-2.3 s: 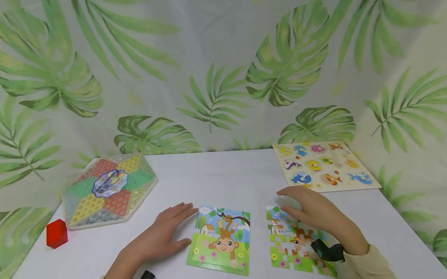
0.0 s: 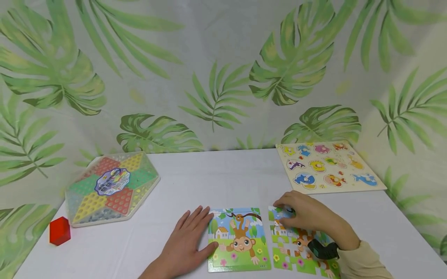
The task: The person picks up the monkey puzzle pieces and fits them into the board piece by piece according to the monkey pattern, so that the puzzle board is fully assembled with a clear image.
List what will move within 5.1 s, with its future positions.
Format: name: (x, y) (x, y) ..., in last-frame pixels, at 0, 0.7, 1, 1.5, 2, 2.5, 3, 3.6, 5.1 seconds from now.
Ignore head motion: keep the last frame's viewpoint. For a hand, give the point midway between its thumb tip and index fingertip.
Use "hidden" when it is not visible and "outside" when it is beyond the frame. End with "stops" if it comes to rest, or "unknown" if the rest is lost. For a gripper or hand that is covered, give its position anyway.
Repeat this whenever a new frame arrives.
jigsaw piece with cloud and leaves: (275, 212) (273, 210) (272, 207) (266, 202) (255, 200) (246, 207) (237, 209) (227, 216) (220, 218)
right hand: (279, 213) (276, 211) (276, 208) (270, 202) (260, 200) (250, 207) (240, 210) (231, 216) (226, 220)

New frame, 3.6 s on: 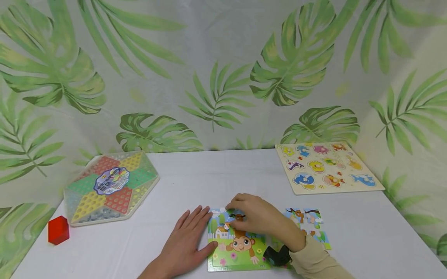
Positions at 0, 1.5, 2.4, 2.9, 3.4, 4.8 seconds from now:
right hand: (230, 216) (226, 220) (235, 212) (241, 208) (255, 213) (281, 209)

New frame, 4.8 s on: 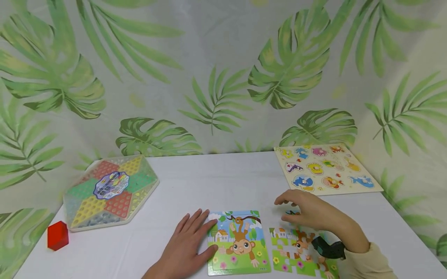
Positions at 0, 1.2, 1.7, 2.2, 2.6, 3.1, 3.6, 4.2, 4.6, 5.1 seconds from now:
jigsaw piece with monkey tail: (293, 215) (295, 217) (295, 217) (295, 217) (295, 217) (295, 217) (295, 216) (292, 214) (288, 212) (278, 210)
right hand: (280, 211) (291, 215) (294, 217) (294, 217) (294, 218) (294, 218) (295, 217) (292, 213) (289, 211) (280, 209)

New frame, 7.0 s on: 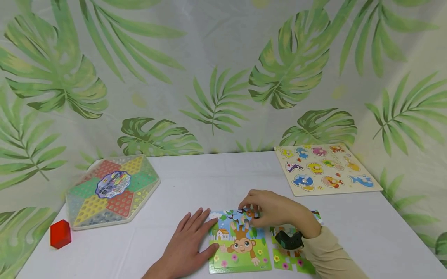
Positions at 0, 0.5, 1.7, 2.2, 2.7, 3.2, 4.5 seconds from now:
jigsaw piece with monkey tail: (247, 215) (242, 217) (237, 220) stops
right hand: (247, 215) (243, 217) (238, 221) (238, 221) (237, 222) (241, 220) (270, 214)

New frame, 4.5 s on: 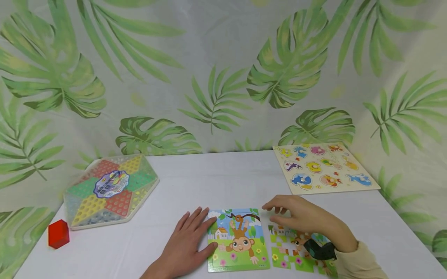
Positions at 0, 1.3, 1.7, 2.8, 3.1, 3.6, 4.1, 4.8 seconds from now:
right hand: (269, 213) (291, 207) (296, 205) (305, 213) stops

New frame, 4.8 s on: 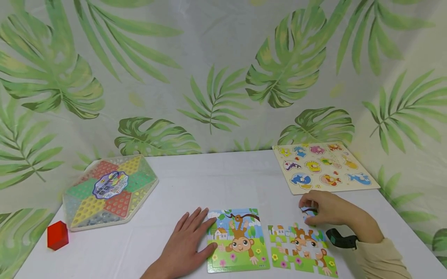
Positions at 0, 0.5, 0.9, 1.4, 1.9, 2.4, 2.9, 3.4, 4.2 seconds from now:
jigsaw piece with branch tip: (309, 214) (307, 212) (301, 210) (293, 207) (281, 205) (269, 205) (258, 209) (254, 214) (249, 217)
right hand: (303, 214) (301, 213) (295, 210) (288, 207) (277, 205) (266, 206) (255, 210) (251, 215) (246, 218)

